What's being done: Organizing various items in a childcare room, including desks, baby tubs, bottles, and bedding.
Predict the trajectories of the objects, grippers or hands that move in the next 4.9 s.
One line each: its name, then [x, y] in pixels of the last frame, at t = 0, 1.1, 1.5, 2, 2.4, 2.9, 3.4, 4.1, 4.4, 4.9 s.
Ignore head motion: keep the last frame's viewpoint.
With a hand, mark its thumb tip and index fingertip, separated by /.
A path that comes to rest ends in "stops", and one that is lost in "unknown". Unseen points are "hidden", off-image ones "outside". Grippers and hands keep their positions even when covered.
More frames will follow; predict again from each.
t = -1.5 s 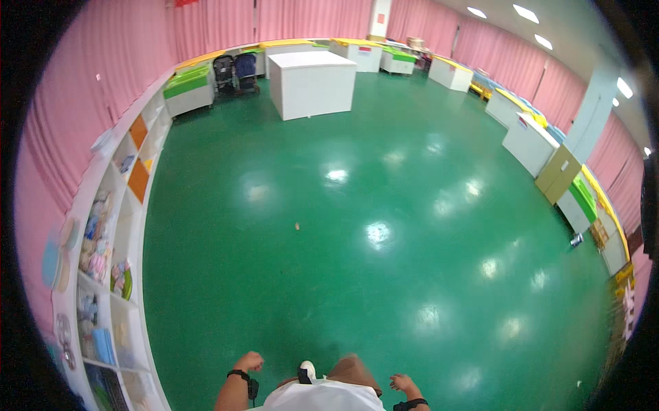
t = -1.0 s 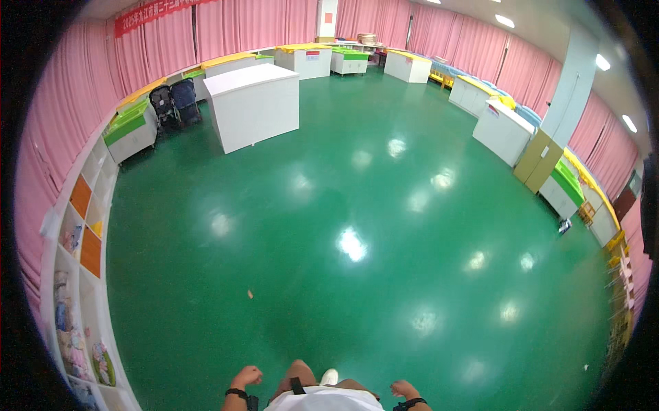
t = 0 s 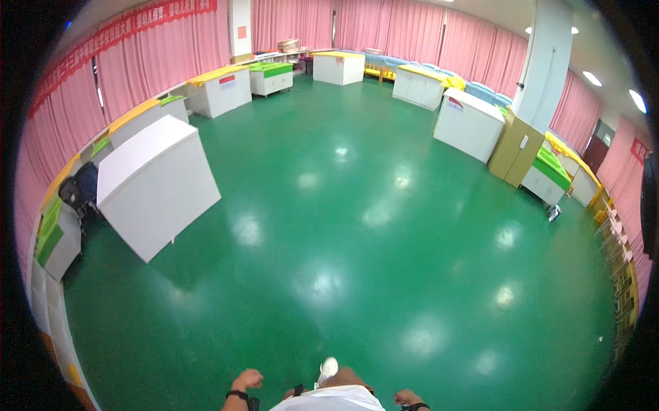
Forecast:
left hand: [261, 375]/[261, 376] [305, 181]/[304, 183] [318, 165]/[317, 168] [350, 121]/[349, 123] [358, 117]/[358, 119] [367, 110]/[366, 112] [385, 98]/[384, 100] [399, 94]/[399, 94] [409, 91]/[410, 92] [423, 90]/[423, 90]
right hand: [393, 395]/[395, 396] [394, 238]/[397, 240] [394, 168]/[394, 172] [399, 161]/[398, 163] [410, 142]/[410, 143] [410, 122]/[410, 124] [419, 119]/[419, 120] [428, 104]/[428, 105] [434, 101]/[434, 103] [444, 93]/[443, 94]

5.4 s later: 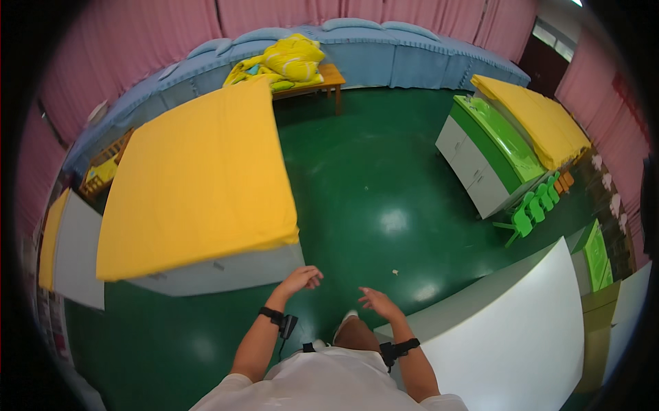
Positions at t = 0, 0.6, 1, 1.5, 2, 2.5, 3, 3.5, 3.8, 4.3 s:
yellow quilt with green and blue stars: [250, 70] [250, 70] [250, 70] [250, 70] [250, 70] [250, 70] [250, 70] [250, 70] [259, 66] [259, 40]
bunched yellow patterned quilt: [295, 58] [295, 58] [295, 58] [295, 58] [295, 58] [295, 58] [294, 63] [308, 63] [311, 62] [300, 51]
left hand: [315, 266]/[320, 274] [318, 152]/[320, 155] [299, 117]/[302, 119] [290, 97]/[293, 99] [275, 86]/[277, 87] [272, 69]/[274, 70] [269, 64]/[271, 64] [250, 61]/[243, 71] [250, 65]/[249, 71] [246, 29]/[242, 32]
right hand: [365, 289]/[361, 288] [387, 171]/[387, 176] [390, 140]/[390, 144] [370, 90]/[371, 93] [329, 53]/[330, 52] [306, 43]/[308, 35] [304, 54]/[306, 50] [320, 55]/[321, 54] [322, 53]/[325, 52] [308, 43]/[309, 41]

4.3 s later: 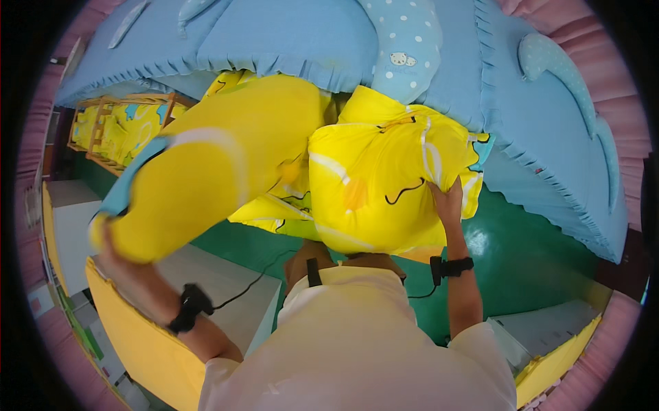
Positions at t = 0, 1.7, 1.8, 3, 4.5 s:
yellow quilt with green and blue stars: [211, 159] [245, 336] [244, 330] [226, 275] [76, 154]
bunched yellow patterned quilt: [391, 180] [394, 155] stops
left hand: [106, 231]/[108, 214] outside outside outside/[138, 402] unknown
right hand: [429, 181]/[441, 166] [274, 375]/[248, 358] [272, 370]/[249, 351] [212, 263]/[209, 263] [32, 160]/[35, 164]

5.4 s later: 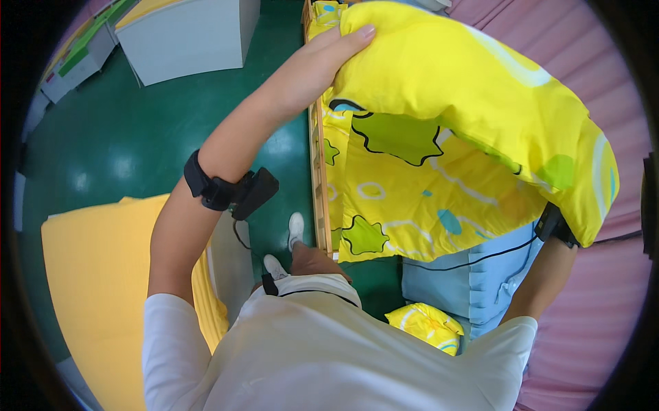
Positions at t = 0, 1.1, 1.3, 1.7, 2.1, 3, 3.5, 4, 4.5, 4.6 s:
yellow quilt with green and blue stars: [453, 134] [359, 173] [358, 173] [358, 173] [358, 170] [346, 182] [344, 174] [358, 177] [343, 202] [338, 207]
small yellow patterned pillows: [363, 92] [363, 92] [363, 92] [363, 92] [363, 92] [363, 92] [363, 92] [363, 92] [348, 106] [348, 105]
left hand: [371, 26]/[385, 33] [342, 72]/[346, 76] [360, 47]/[362, 48] [345, 108]/[352, 101] [335, 126]/[353, 121] [334, 110]/[343, 112] [342, 104]/[345, 105] [364, 131]/[367, 133] [342, 92]/[346, 76] [345, 89]/[347, 79]
right hand: [575, 122]/[565, 121] [448, 164]/[441, 166] [399, 216]/[394, 217] [349, 228]/[344, 231] [350, 196]/[352, 200] [378, 247]/[377, 254] [378, 250]/[380, 257] [371, 156]/[368, 159] [364, 184]/[363, 185] [362, 186]/[361, 189]

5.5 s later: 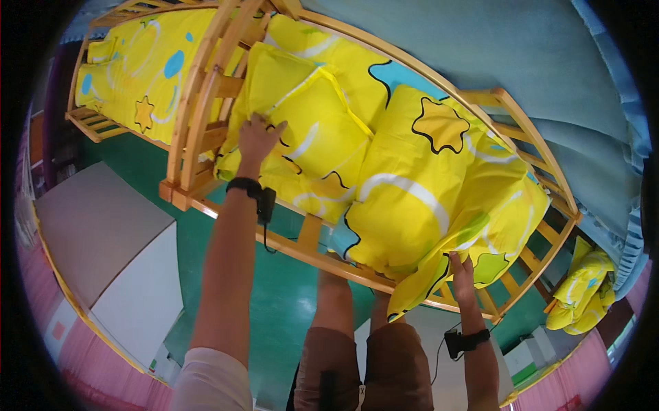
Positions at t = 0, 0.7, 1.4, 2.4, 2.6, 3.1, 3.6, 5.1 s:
yellow quilt with green and blue stars: [438, 195] [445, 202] [427, 194] [390, 173] [395, 176] [401, 184] [425, 175] [378, 178]
small yellow patterned pillows: [304, 128] [198, 102] [152, 128] [158, 94] stops
left hand: [278, 122]/[261, 115] [153, 145]/[154, 142] [131, 153]/[129, 156] [224, 140]/[220, 116] [267, 143]/[271, 120] [364, 101]/[375, 86] [383, 64]/[391, 56] [325, 225]/[323, 224]
right hand: [453, 251]/[450, 244] [454, 246]/[450, 243] [438, 222]/[433, 226] [444, 254]/[449, 249] [462, 235]/[470, 226] [502, 189]/[508, 178] [523, 183]/[524, 179] [425, 260]/[426, 258]

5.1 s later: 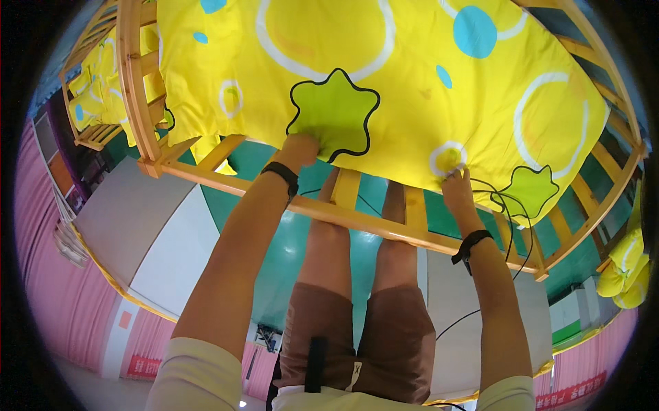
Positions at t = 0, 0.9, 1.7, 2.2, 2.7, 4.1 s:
yellow quilt with green and blue stars: [366, 87] [447, 77] [447, 77] [447, 77] [447, 77] hidden
left hand: [306, 154]/[307, 153] [256, 275]/[249, 263] [447, 389]/[452, 380] [508, 380]/[513, 371] [548, 375]/[546, 373] unknown
right hand: [446, 186]/[448, 184] [464, 335]/[471, 330] [415, 400]/[419, 395] [435, 393]/[439, 390] [481, 391]/[483, 387] [564, 359]/[563, 356]

